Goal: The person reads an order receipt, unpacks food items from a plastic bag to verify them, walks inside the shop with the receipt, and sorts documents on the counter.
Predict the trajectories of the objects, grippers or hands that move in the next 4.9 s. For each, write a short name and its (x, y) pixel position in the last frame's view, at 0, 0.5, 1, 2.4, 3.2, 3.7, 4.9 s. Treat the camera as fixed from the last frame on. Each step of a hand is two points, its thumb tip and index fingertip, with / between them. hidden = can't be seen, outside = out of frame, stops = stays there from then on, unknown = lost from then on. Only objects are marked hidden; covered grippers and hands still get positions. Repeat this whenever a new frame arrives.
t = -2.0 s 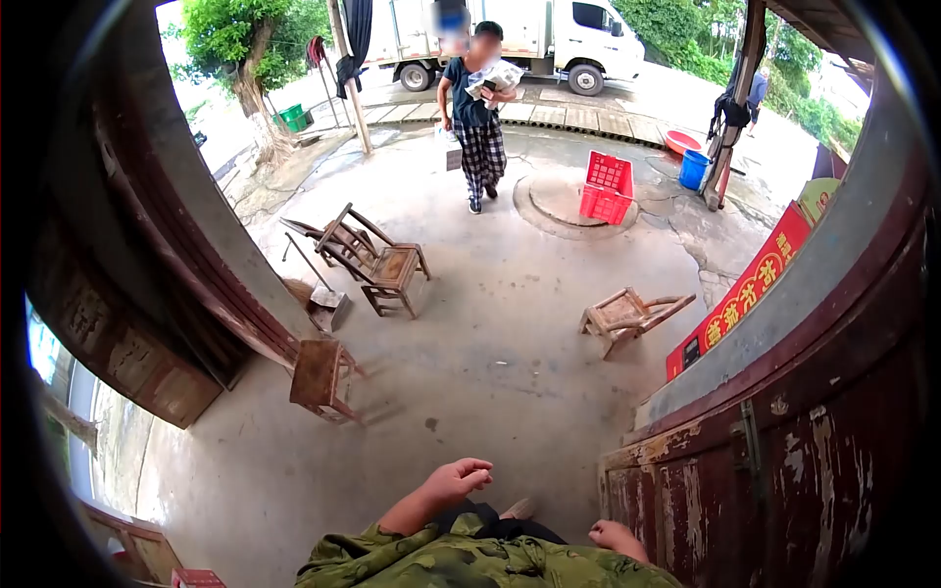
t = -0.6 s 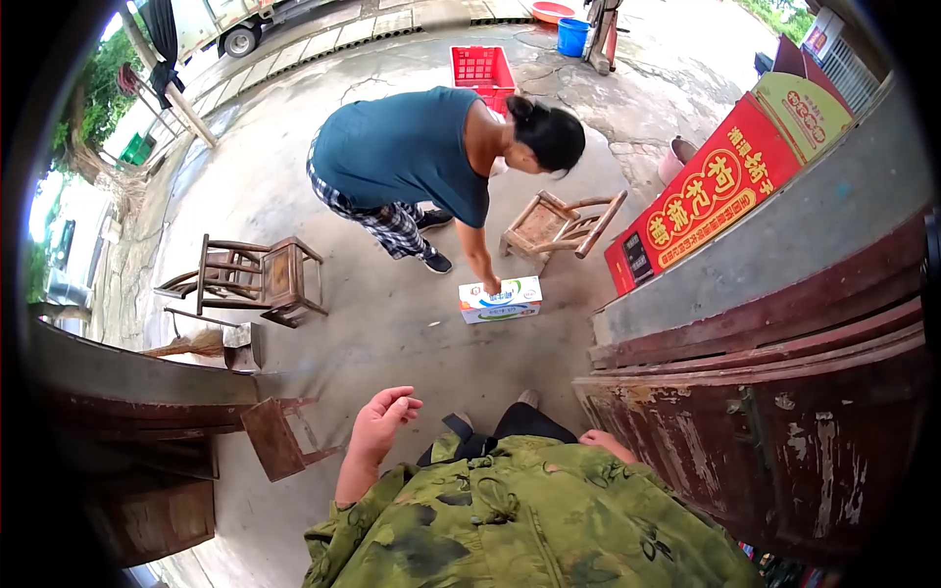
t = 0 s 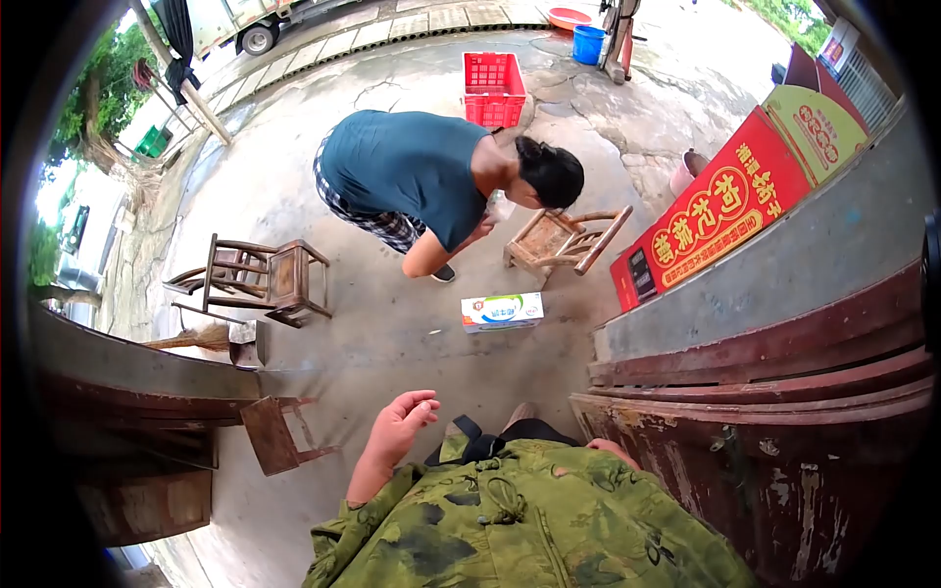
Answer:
clear plastic grocery bag: (500, 209) (500, 209) (500, 209) (493, 223) (482, 216) (479, 226) (467, 237)
right hand: (586, 449)/(588, 450) (588, 458)/(587, 456) (580, 453)/(582, 454) (495, 277)/(497, 282) (495, 259)/(494, 261) (480, 267)/(479, 270) (492, 281)/(489, 285)

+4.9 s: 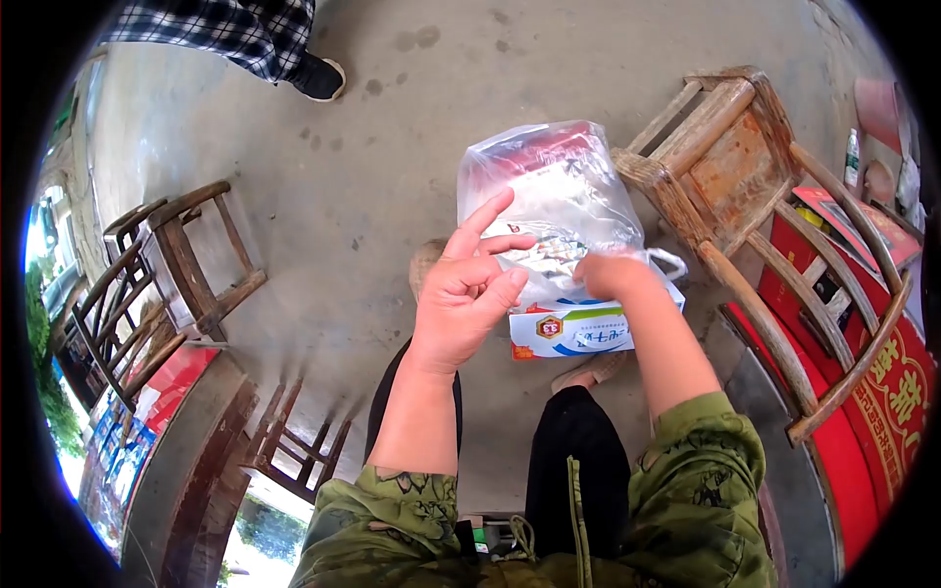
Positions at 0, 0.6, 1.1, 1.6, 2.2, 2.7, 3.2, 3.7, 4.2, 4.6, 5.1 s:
clear plastic grocery bag: (547, 206) (530, 183) (540, 182) (535, 185) (548, 204) stops
white paper order receipt: hidden hidden hidden hidden (584, 274) (623, 333) (629, 331) (657, 325) (632, 348) (658, 319) (616, 373)
red and white noodle packet: (537, 154) (537, 154) (521, 215) (537, 163) stops
left hand: (520, 278)/(522, 297) (499, 252)/(488, 273) (501, 235)/(491, 239) (524, 249)/(515, 248) (503, 254)/(503, 239) (624, 388)/(625, 307) (630, 351)/(628, 327) (625, 353)/(650, 312) (618, 354)/(613, 335) (634, 356)/(628, 316) (605, 347)/(608, 329)
right hand: (595, 282)/(582, 277) (547, 168)/(544, 154) (562, 215)/(549, 185) (534, 147)/(537, 138) (619, 291)/(615, 276) (645, 368)/(638, 346) (640, 377)/(637, 359) (683, 368)/(672, 357) (673, 360)/(666, 340) (648, 359)/(660, 329) (647, 352)/(646, 334)

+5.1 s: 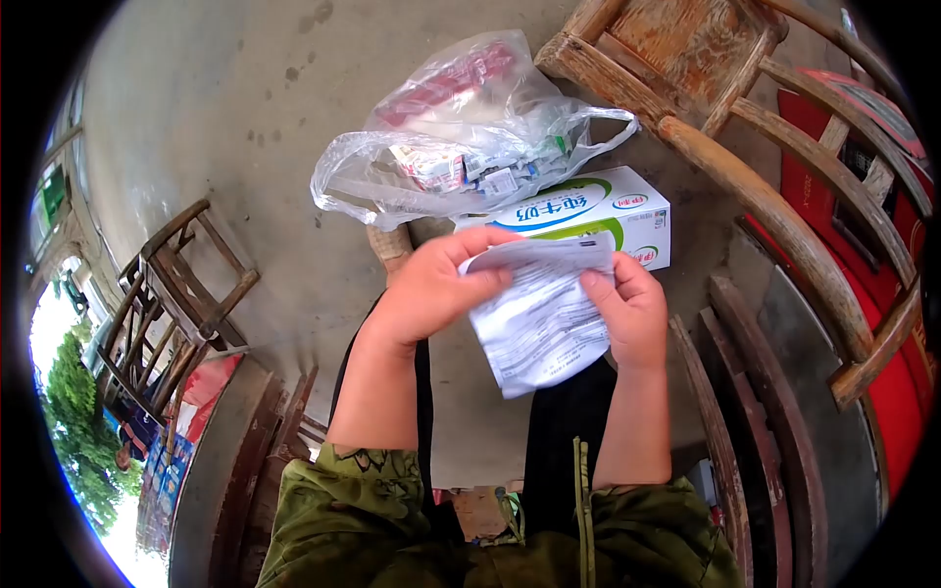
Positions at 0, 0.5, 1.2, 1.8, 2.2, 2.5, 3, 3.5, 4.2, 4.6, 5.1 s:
white paper order receipt: (541, 309) (540, 255) (535, 337) (529, 226) (532, 229) (540, 228) stops
left hand: (506, 273)/(516, 248) (497, 249)/(499, 229) (493, 260)/(497, 198) (482, 224)/(492, 215) (461, 216)/(479, 219) (470, 217)/(487, 219) (479, 214)/(495, 231) (473, 220)/(494, 231) (458, 221)/(485, 217) (450, 223)/(485, 221) (474, 254)/(490, 225)
right hand: (589, 275)/(588, 250) (597, 260)/(592, 250) (562, 302)/(570, 307) (617, 251)/(579, 215) (601, 239)/(586, 218) (608, 238)/(592, 218) (615, 241)/(598, 222) stops

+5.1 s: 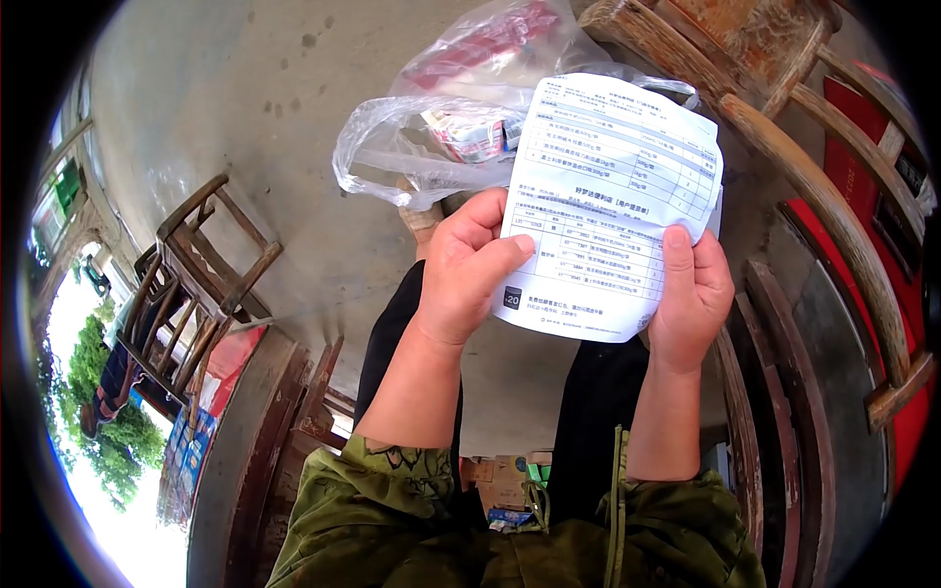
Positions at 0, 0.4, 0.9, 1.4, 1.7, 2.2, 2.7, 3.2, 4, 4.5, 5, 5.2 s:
white paper order receipt: (606, 207) (603, 206) (599, 204) (603, 199) (610, 198) (613, 192) (611, 194) (610, 198) (595, 196) (595, 192) (596, 186) (598, 184)
left hand: (526, 239)/(543, 204) (529, 239)/(543, 200) (499, 227)/(521, 231) (506, 238)/(511, 240) (517, 244)/(518, 241) (517, 240)/(515, 237) (522, 237)/(545, 207) (544, 251)/(562, 216) (546, 241)/(559, 215) (544, 240)/(553, 201) (564, 235)/(560, 196) (568, 231)/(561, 198)

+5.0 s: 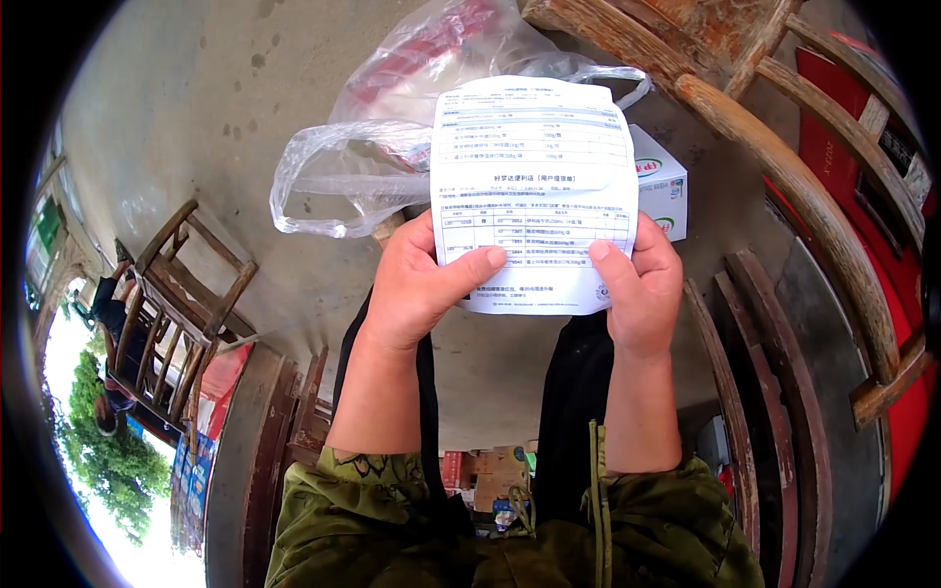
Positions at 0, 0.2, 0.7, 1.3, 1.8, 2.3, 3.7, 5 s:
white paper order receipt: (534, 196) (536, 193) (530, 189) (530, 188) (529, 186) (531, 188) (534, 185) (587, 232)
right hand: (599, 242)/(592, 214) (599, 239)/(591, 212) (612, 230)/(594, 218) (613, 225)/(594, 221) (613, 220)/(593, 215) (620, 218)/(596, 221) (618, 216)/(598, 220) (679, 238)/(640, 199)

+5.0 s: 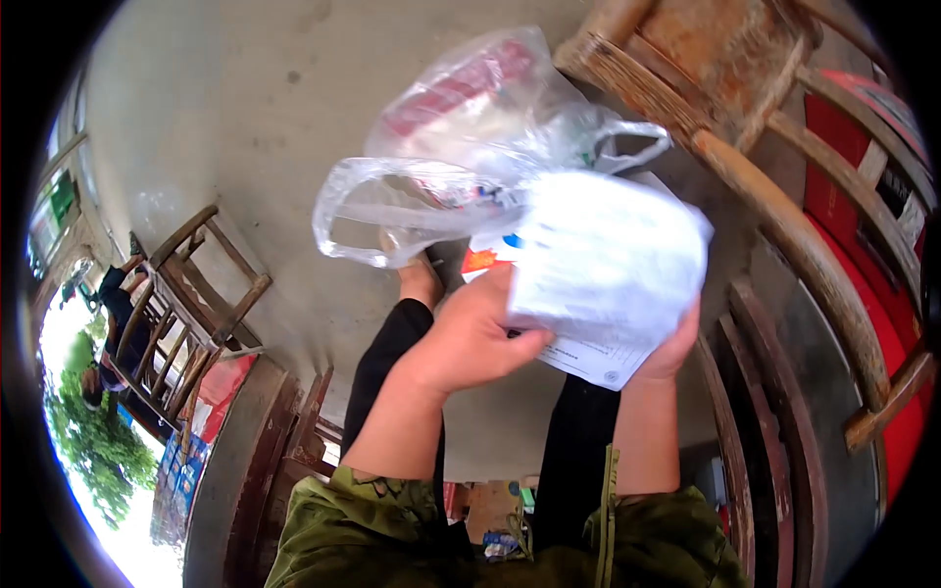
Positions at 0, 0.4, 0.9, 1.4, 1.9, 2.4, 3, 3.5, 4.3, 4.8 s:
clear plastic grocery bag: (470, 140) (470, 140) (421, 137) (393, 145) (334, 190) (364, 176) (378, 142) (265, 138) (299, 166) (423, 146)
white paper order receipt: (606, 276) (457, 275) (433, 292) (220, 306) (194, 275) (199, 298) (178, 280) (151, 268) (160, 296) (160, 279)
clear pack of green and white snack sachets: (478, 184) (478, 184) (485, 170) (494, 195) (578, 264) (716, 42) (666, 20) stops
red and white noodle packet: (456, 91) (456, 91) (456, 91) (456, 91) (456, 91) (456, 91) (456, 91) (448, 130) (492, 164) (443, 97)
left hand: (541, 332)/(554, 293) (472, 340)/(482, 297) (432, 353)/(444, 312) (214, 332)/(236, 324) (227, 323)/(234, 338) (229, 333)/(239, 353) (205, 308)/(217, 325) (179, 284)/(193, 304) (199, 344)/(208, 348) (197, 311)/(211, 323)
right hand: (688, 284)/(655, 247) (528, 210)/(519, 185) (471, 176)/(465, 147) (514, 211)/(500, 176) (653, 291)/(641, 219) (788, 136)/(765, 115) (419, 97)/(418, 91) (472, 129)/(452, 113) (464, 173)/(443, 162) (524, 140)/(516, 117)

